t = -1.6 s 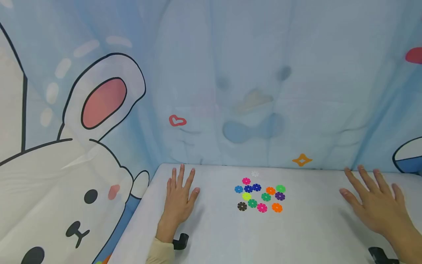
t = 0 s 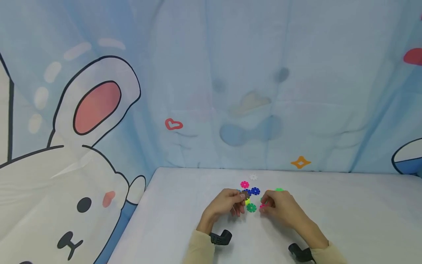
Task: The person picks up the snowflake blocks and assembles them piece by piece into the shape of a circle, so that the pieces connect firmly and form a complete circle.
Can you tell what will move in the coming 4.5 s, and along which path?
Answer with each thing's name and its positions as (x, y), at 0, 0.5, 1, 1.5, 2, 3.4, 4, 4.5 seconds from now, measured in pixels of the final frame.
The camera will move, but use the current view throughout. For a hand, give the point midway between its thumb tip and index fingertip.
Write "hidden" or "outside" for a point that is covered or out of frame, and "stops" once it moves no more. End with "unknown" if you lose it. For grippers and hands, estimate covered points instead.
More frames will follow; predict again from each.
brown snowflake block: (245, 195) (245, 178) (256, 183) (257, 185) (257, 186) (253, 184) (253, 184) (255, 187)
pink snowflake block: (262, 208) (272, 176) (268, 182) (268, 183) (266, 186) (259, 179) (259, 179) (262, 182)
orange snowflake block: (276, 211) (276, 211) (276, 211) (276, 211) (276, 211) (276, 215) (280, 208) (279, 177)
left hand: (255, 198) (254, 184) (264, 187) (266, 189) (267, 191) (262, 179) stops
right hand: (271, 204) (285, 178) (280, 183) (279, 185) (277, 184) (283, 209) (285, 207) (289, 175)

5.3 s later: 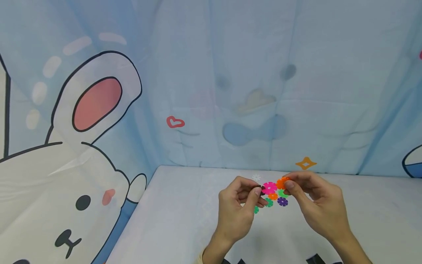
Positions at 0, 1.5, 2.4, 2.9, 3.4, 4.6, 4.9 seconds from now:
brown snowflake block: (260, 190) (269, 211) (255, 203) (258, 204) (259, 206) (267, 215) (267, 216)
pink snowflake block: (269, 188) (270, 200) (256, 192) (256, 193) (259, 196) (267, 204) (267, 205)
orange snowflake block: (283, 183) (270, 189) (258, 183) (256, 183) (259, 185) (269, 193) (269, 194)
purple snowflake block: (283, 202) (283, 202) (282, 201) (283, 208) (285, 204) (278, 186) (277, 187)
left hand: (271, 186) (279, 191) (266, 184) (264, 183) (268, 185) (276, 193) (276, 194)
right hand: (295, 182) (286, 180) (294, 198) (294, 202) (292, 203) (290, 184) (289, 186)

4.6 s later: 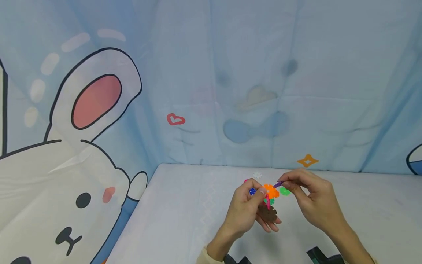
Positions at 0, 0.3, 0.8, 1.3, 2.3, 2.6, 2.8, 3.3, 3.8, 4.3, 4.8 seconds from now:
brown snowflake block: (268, 213) (268, 215) (266, 215) (269, 219) (259, 197) (256, 195) (260, 197) (264, 197) (277, 206) (290, 217) (289, 225)
pink snowflake block: (268, 202) (268, 204) (267, 204) (268, 208) (254, 189) (251, 188) (253, 190) (257, 192) (269, 200) (283, 212) (283, 218)
orange snowflake block: (270, 191) (270, 192) (270, 193) (271, 195) (249, 180) (246, 179) (246, 182) (252, 183) (261, 191) (275, 202) (277, 206)
purple snowflake block: (279, 184) (278, 185) (279, 185) (275, 189) (251, 170) (246, 169) (245, 172) (250, 174) (259, 181) (271, 191) (275, 195)
green snowflake block: (272, 201) (272, 201) (272, 201) (272, 201) (272, 201) (270, 201) (274, 205) (278, 194) (282, 180) (281, 178) (279, 183)
left hand: (277, 191) (278, 192) (275, 193) (278, 194) (259, 181) (256, 179) (255, 180) (261, 180) (269, 189) (281, 200) (284, 205)
right hand: (291, 182) (291, 184) (290, 183) (287, 187) (280, 192) (276, 203) (279, 206) (289, 205) (292, 176) stops

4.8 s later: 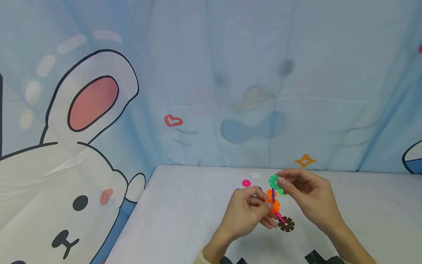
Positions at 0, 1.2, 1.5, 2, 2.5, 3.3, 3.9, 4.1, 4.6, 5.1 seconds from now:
brown snowflake block: (286, 224) (277, 225) (279, 225) (287, 227) (280, 209) (281, 211) (282, 219) (282, 220) (283, 223) (289, 233)
pink snowflake block: (280, 217) (274, 219) (276, 218) (279, 220) (270, 205) (272, 208) (274, 214) (275, 215) (275, 217) (281, 226)
orange snowflake block: (274, 206) (271, 209) (272, 208) (270, 212) (259, 201) (261, 203) (263, 207) (264, 208) (264, 210) (269, 215)
purple snowflake block: (273, 195) (273, 199) (272, 198) (268, 201) (253, 191) (255, 193) (259, 198) (260, 199) (261, 200) (267, 205)
green snowflake block: (275, 182) (273, 188) (273, 187) (267, 190) (251, 182) (252, 183) (257, 187) (258, 188) (260, 188) (267, 193)
orange snowflake block: (270, 194) (270, 194) (270, 194) (270, 194) (270, 194) (272, 197) (273, 203) (274, 205) (274, 183) (277, 181)
light green snowflake block: (282, 191) (282, 191) (282, 191) (282, 191) (282, 191) (283, 202) stops
left hand: (282, 204) (279, 205) (279, 203) (277, 189) (261, 182) (261, 180) (265, 184) (266, 185) (268, 186) (273, 191)
right hand: (288, 177) (289, 185) (288, 185) (280, 183) (288, 184) (283, 201) (279, 204) (279, 205) (284, 182) (288, 180)

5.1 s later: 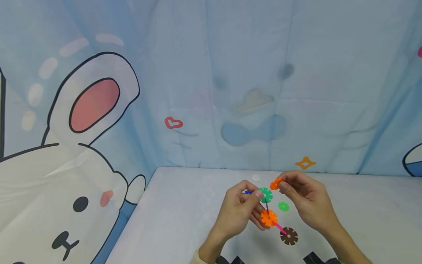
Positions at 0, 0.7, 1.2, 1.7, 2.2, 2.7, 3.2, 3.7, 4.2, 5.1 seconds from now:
brown snowflake block: (289, 236) (290, 245) (292, 247) (261, 215) (265, 220) (272, 229) (278, 237) (275, 236) (278, 240) (279, 244)
pink snowflake block: (280, 229) (282, 237) (283, 238) (253, 211) (256, 214) (264, 222) (270, 230) (269, 230) (272, 233) (274, 239)
orange snowflake block: (269, 218) (270, 225) (270, 227) (243, 203) (246, 207) (253, 213) (259, 220) (259, 220) (262, 224) (264, 229)
purple snowflake block: (267, 208) (267, 213) (267, 216) (238, 194) (242, 197) (250, 203) (257, 209) (258, 210) (261, 213) (265, 218)
green snowflake block: (266, 195) (267, 201) (267, 204) (236, 184) (240, 187) (249, 192) (257, 197) (259, 199) (263, 202) (268, 208)
orange snowflake block: (276, 183) (274, 193) (272, 197) (240, 176) (243, 179) (254, 184) (263, 191) (266, 194) (271, 196) (274, 201)
green snowflake block: hidden hidden hidden (253, 209) (256, 215) (267, 189) (275, 183) (274, 185) (278, 188) (279, 192)
left hand: (273, 193) (275, 197) (275, 198) (246, 181) (248, 184) (258, 188) (265, 193) (267, 196) (270, 198) (274, 204)
right hand: (288, 182) (286, 191) (283, 192) (268, 195) (263, 216) (277, 187) (286, 180) (286, 182) (290, 187) (291, 190)

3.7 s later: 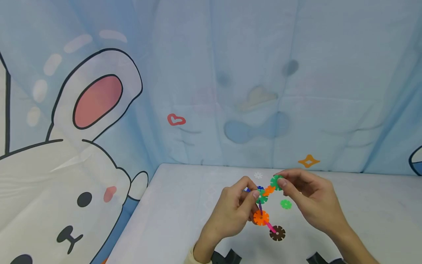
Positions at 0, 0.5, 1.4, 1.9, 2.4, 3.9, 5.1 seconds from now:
brown snowflake block: (278, 233) (281, 237) (282, 241) (299, 227) (287, 192) (288, 221) (294, 239)
pink snowflake block: (271, 227) (274, 231) (276, 236) (289, 223) (278, 194) (277, 218) (282, 233)
orange snowflake block: (261, 218) (264, 221) (267, 226) (275, 218) (268, 195) (266, 215) (270, 227)
purple snowflake block: (260, 208) (263, 211) (267, 216) (269, 209) (260, 192) (258, 208) (262, 217)
green snowflake block: (261, 197) (265, 200) (270, 205) (265, 199) (252, 187) (251, 197) (257, 205)
orange snowflake block: (269, 191) (273, 193) (277, 199) (265, 189) (248, 179) (253, 187) (259, 194)
green snowflake block: (277, 183) (280, 185) (281, 190) (265, 179) (244, 170) (256, 178) (265, 185)
light green snowflake block: (286, 204) (286, 204) (286, 204) (286, 204) hidden (282, 182) (277, 183)
left hand: (270, 193) (273, 196) (276, 201) (272, 190) (259, 182) (264, 179) (273, 185)
right hand: (289, 180) (293, 185) (293, 188) (291, 170) unknown

